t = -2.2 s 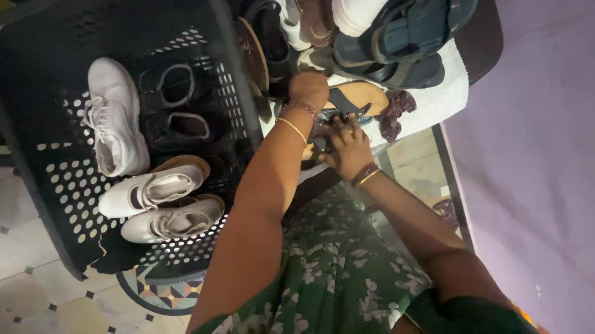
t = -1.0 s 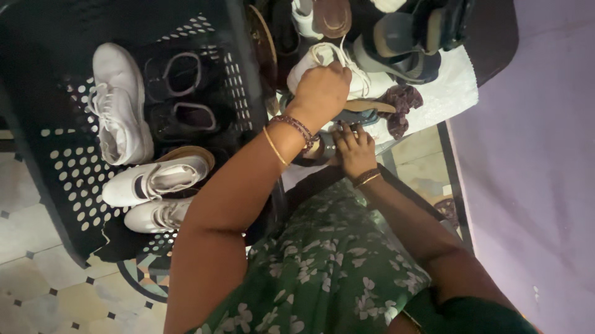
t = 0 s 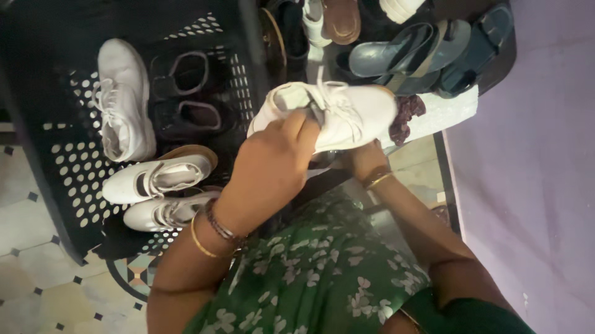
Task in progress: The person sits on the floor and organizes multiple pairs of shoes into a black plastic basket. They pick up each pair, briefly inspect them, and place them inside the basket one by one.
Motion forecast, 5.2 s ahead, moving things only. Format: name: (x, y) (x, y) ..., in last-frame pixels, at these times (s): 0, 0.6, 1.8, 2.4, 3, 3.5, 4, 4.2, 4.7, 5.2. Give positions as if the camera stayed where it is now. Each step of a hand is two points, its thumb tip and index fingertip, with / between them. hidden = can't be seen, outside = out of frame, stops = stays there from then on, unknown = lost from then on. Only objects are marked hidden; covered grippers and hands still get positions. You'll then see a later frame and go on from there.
white lace-up sneaker: (325, 116) (214, 181) (138, 86) (135, 84) (131, 84) (130, 88) (133, 86) (133, 88) (116, 102) (116, 102)
left hand: (303, 150)/(307, 138) (254, 199)/(252, 198) (191, 131)/(182, 128) (187, 125)/(177, 121) (186, 127)/(177, 123) (185, 127)/(178, 125) (188, 126)/(181, 125) (187, 127)/(176, 122) (133, 158)/(114, 145) (253, 181)/(214, 152)
right hand: (347, 156)/(346, 138) (380, 119)/(348, 87) (217, 89)/(199, 64) (217, 97)/(190, 68) (219, 97)/(191, 69) (216, 102)/(187, 73) (219, 100)/(185, 75) (216, 91)/(184, 70) (223, 74)/(204, 58) (236, 139)/(215, 116)

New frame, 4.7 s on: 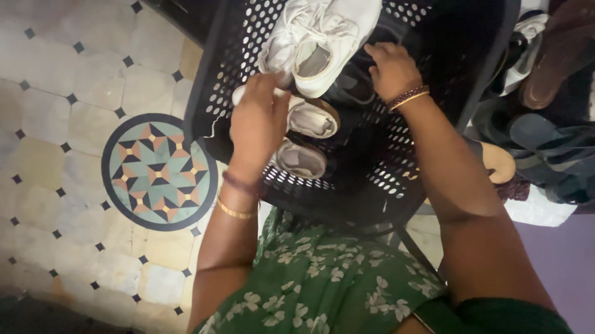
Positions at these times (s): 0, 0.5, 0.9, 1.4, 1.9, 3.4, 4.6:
white strap shoe: (293, 113) (293, 113) (293, 113) (296, 115) (301, 119) (294, 18) (286, 7)
white strap shoe: (293, 156) (293, 156) (293, 156) (293, 156) (293, 156) (293, 156) (325, 113)
left hand: (287, 98)/(281, 77) (367, 177)/(357, 133) (349, 161)/(352, 129) (294, 128)/(299, 109) (281, 120)/(291, 96) (302, 41)/(265, 16) (302, 118)/(291, 119)
right hand: (372, 69)/(367, 46) (378, 134)/(377, 104) (382, 164)/(387, 132) (351, 161)/(345, 133) (345, 145)/(346, 138) (363, 104)/(368, 79) (361, 123)/(369, 74)

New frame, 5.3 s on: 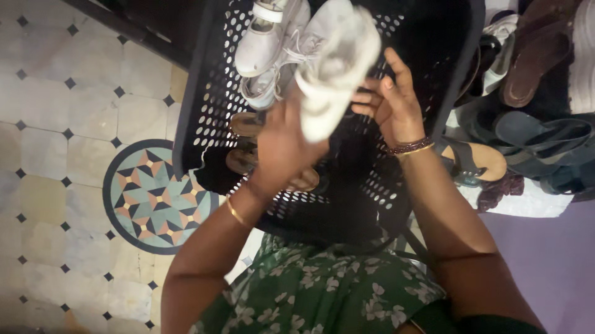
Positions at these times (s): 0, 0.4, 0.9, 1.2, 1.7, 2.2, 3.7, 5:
white strap shoe: (337, 74) (309, 23) (303, 24) (317, 45) stops
tan sandal with black straps: (470, 161) (470, 161) (470, 161) (470, 161) (470, 161) (470, 161) (511, 165) (300, 131)
left hand: (325, 139)/(297, 82) (315, 67)/(285, 15) (316, 65)/(282, 20) (339, 125)/(327, 76) (394, 189)/(400, 150) (434, 193)/(452, 161) (469, 222)/(464, 150) (290, 124)/(290, 113)
right hand: (386, 81)/(385, 54) (382, 78)/(370, 73) (363, 87)/(354, 84) (348, 110)/(352, 88) (397, 183)/(406, 149) (439, 189)/(454, 164) (485, 193)/(564, 150) (348, 166)/(349, 139)

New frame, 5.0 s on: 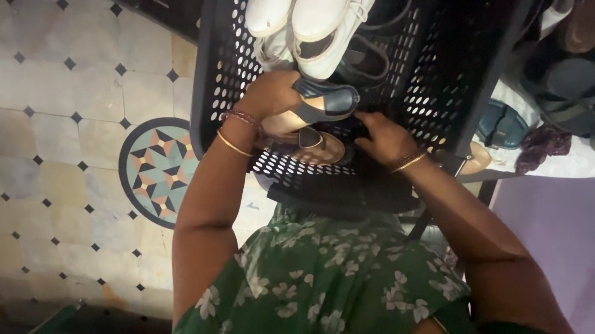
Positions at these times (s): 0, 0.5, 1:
tan sandal with black straps: (307, 105) (303, 136) (305, 146)
left hand: (296, 98)/(295, 86) (292, 121)/(295, 107) (292, 142)/(297, 113)
right hand: (358, 141)/(359, 112) (347, 156)/(344, 128) (352, 171)/(332, 148)

